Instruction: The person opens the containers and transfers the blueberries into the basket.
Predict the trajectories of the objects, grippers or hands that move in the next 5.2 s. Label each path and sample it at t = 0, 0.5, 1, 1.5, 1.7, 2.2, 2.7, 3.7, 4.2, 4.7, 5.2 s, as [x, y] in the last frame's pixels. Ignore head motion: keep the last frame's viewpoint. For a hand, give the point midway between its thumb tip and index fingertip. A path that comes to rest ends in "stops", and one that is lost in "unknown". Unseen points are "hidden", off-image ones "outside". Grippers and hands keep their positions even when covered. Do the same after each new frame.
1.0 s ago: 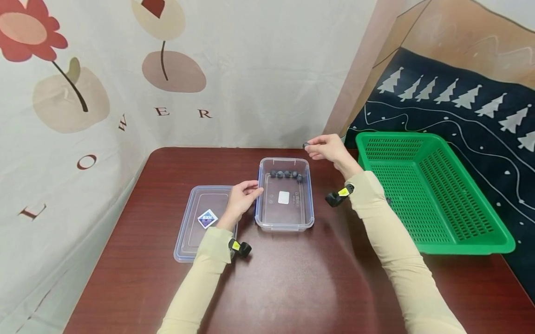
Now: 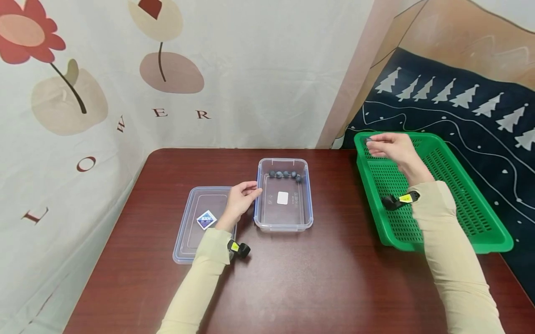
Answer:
blueberry: [368, 141] [388, 153] [391, 165] [390, 170] stops
right hand: [361, 142] [380, 154] [385, 165] [387, 167] [387, 163] [375, 149] [353, 142] [296, 148] [272, 160] [263, 168] [264, 172]

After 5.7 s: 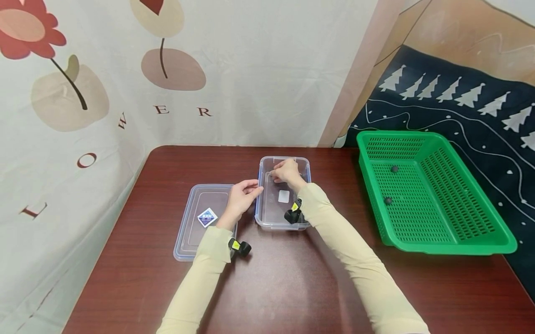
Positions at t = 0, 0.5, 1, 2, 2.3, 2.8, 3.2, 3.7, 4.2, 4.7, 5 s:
blueberry: [273, 173] [273, 174] [270, 175] [268, 177] [269, 172] [282, 159] [296, 151] [314, 146] [336, 143] [367, 141] [385, 143]
right hand: [264, 172] [264, 172] [261, 175] [259, 177] [262, 172] [276, 159] [288, 152] [310, 145] [333, 141] [361, 141] [379, 143]

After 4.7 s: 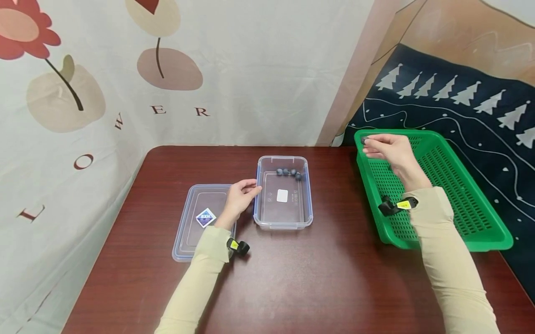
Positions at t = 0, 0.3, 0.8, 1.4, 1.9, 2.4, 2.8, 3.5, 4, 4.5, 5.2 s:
blueberry: [364, 140] [383, 142] [403, 152] [400, 163] [380, 175] hidden hidden hidden hidden hidden hidden
right hand: [359, 140] [377, 142] [398, 152] [397, 163] [397, 160] [388, 147] [370, 138] [319, 138] [290, 146] [275, 159] [270, 169]

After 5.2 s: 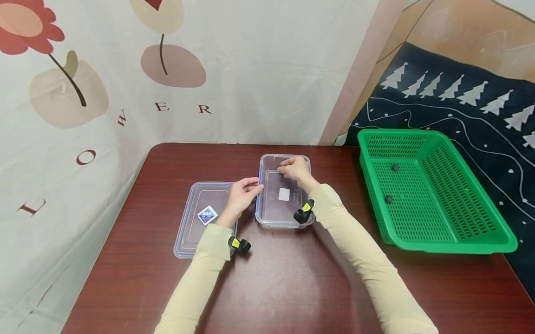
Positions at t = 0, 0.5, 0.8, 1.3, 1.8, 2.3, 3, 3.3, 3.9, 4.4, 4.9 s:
blueberry: [281, 171] [281, 171] [280, 171] [275, 173] [271, 174] [270, 175] [275, 162] [284, 154] [308, 143] [333, 138] [366, 139]
right hand: [272, 168] [273, 168] [270, 169] [266, 172] [263, 174] [263, 176] [268, 162] [277, 154] [302, 144] [329, 138] [358, 138]

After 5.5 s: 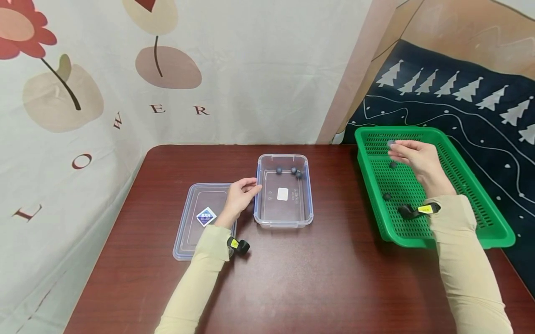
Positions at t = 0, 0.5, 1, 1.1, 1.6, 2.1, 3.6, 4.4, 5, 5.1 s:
blueberry: [390, 144] [400, 152] [399, 158] [397, 159] [391, 162] [378, 170] stops
right hand: [386, 145] [396, 152] [393, 158] [392, 160] [384, 162] [386, 158] [320, 138] [287, 147] [272, 159] [271, 160]

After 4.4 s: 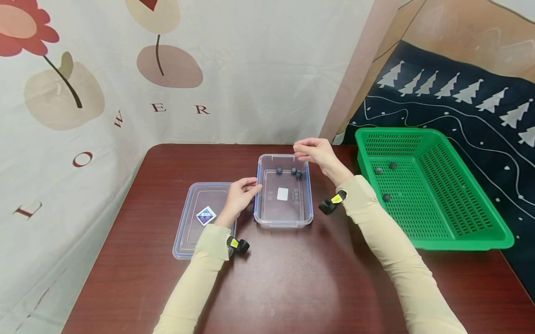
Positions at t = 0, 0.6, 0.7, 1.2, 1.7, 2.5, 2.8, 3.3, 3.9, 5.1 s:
blueberry: [279, 171] [279, 171] [279, 171] [279, 171] [279, 171] [273, 172] [270, 173] [271, 171] [281, 154] [330, 141]
right hand: [288, 146] [272, 159] [271, 160] [271, 166] [270, 168] [265, 171] [263, 172] [262, 171] [273, 154] [324, 139]

